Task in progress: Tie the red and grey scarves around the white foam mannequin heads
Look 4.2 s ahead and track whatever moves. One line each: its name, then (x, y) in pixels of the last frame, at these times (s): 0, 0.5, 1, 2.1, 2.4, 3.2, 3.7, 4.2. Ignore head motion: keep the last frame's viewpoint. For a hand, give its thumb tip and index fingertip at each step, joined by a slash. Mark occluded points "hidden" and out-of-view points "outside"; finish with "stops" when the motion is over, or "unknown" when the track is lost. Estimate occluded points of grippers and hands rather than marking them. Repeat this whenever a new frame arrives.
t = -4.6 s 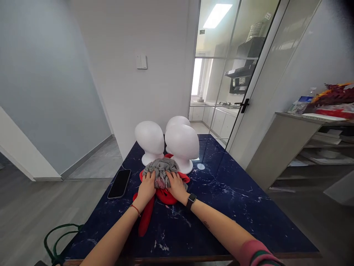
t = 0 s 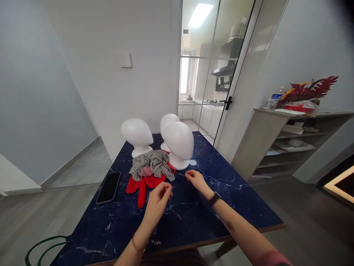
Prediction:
grey scarf: (152, 163) (152, 163) (152, 163) (152, 163) (152, 163) (152, 163) (152, 163) (141, 162)
white foam mannequin head: (179, 144) (189, 145) (198, 145) (187, 164) (185, 168) (185, 168) (184, 171) (176, 172)
left hand: (171, 189)/(173, 192) (163, 180)/(165, 170) (157, 178)/(160, 172) (157, 180)/(160, 173) (158, 180)/(161, 173) (162, 180)/(161, 172) (153, 178)/(154, 173) (149, 173)/(148, 169)

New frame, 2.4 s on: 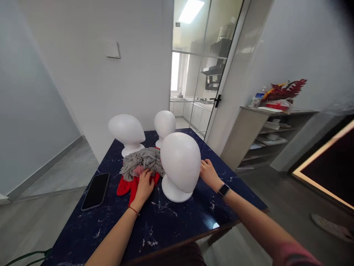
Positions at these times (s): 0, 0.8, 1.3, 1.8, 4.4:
grey scarf: (142, 163) (142, 163) (142, 163) (133, 161) (131, 172)
white foam mannequin head: (180, 166) (180, 166) (179, 168) (170, 170) (169, 167)
left hand: (152, 179)/(154, 172) (156, 179)/(155, 171) (146, 178)/(147, 172) (142, 172)/(140, 169) (95, 134)/(100, 136)

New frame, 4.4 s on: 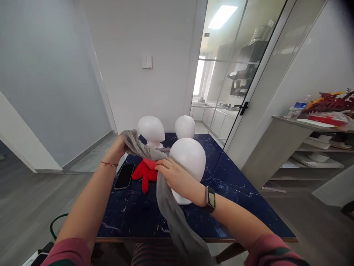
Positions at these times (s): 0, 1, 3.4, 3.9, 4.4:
grey scarf: (158, 164) (140, 150) (100, 95) (100, 68) (161, 119)
white foam mannequin head: (188, 166) (185, 165) (191, 157) stops
left hand: (132, 130)/(135, 132) (139, 96)/(142, 94) unknown
right hand: (164, 171)/(152, 170) (178, 185)/(186, 175) (161, 107)/(159, 104) (173, 68)/(172, 64) (206, 93)/(205, 101)

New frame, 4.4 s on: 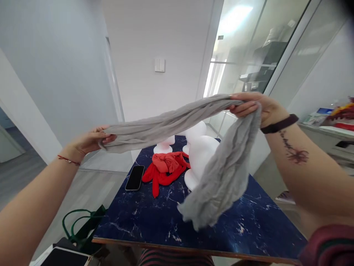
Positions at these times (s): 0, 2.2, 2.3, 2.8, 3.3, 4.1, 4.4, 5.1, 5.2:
grey scarf: (177, 122) (207, 197) (207, 197) (210, 196) (207, 194) (198, 196) (202, 204) (209, 201) (210, 200)
left hand: (112, 133)/(107, 134) (206, 197)/(206, 193) (207, 198)/(205, 190) (205, 191)/(201, 187) (202, 187)/(198, 178) (202, 191)/(203, 190) (208, 201)/(212, 205) (203, 204)/(205, 196) (198, 192)/(195, 181)
right hand: (228, 97)/(227, 106) (207, 187)/(206, 185) (205, 185)/(205, 183) (215, 187)/(217, 187) (212, 191)/(212, 189) (213, 184)/(212, 182) (214, 182)/(213, 181) (208, 208)/(213, 192) (210, 206)/(213, 192)

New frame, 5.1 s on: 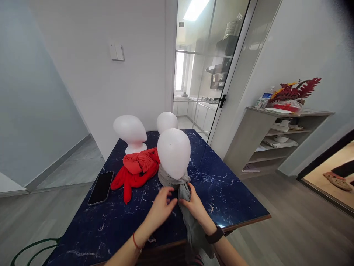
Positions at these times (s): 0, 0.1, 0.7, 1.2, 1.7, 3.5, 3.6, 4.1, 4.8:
grey scarf: (184, 192) (183, 191) (188, 203) (187, 205) (186, 200) (213, 190) (212, 188) (205, 170) (206, 168)
white foam mannequin head: (174, 156) (174, 156) (174, 156) (174, 156) (174, 156) (208, 142) (206, 139) (201, 132) (200, 131)
left hand: (175, 198)/(177, 190) (171, 187)/(168, 176) (162, 178)/(160, 168) (164, 181)/(163, 168) unknown
right hand: (182, 199)/(187, 183) (184, 197)/(187, 182) (200, 180)/(197, 178) (186, 174)/(185, 171) (180, 192)/(185, 172) (202, 159)/(209, 153) (200, 156)/(207, 150) (196, 147)/(204, 141) (212, 193)/(209, 181)

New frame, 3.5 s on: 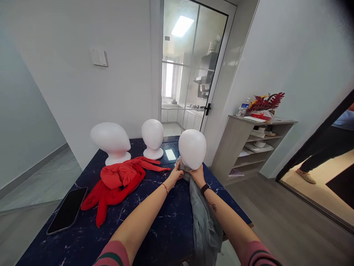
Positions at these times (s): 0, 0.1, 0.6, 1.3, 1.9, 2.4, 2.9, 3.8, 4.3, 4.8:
grey scarf: (198, 201) (197, 199) (191, 179) (191, 177) (184, 163) (181, 164) stops
white foam mannequin head: (192, 151) (190, 148) (185, 140) stops
left hand: (183, 174)/(181, 161) (180, 177)/(176, 163) (186, 214)/(196, 198) (176, 193)/(181, 192) (172, 191)/(177, 190) (171, 191)/(174, 192) (168, 188)/(172, 190) stops
right hand: (187, 168)/(194, 161) (185, 165)/(193, 158) (182, 156)/(190, 149) (197, 204)/(194, 192) (177, 166)/(177, 160) (173, 180)/(174, 167) (170, 175)/(170, 176) (176, 179)/(176, 176) (178, 179)/(178, 173) (171, 181)/(176, 172)

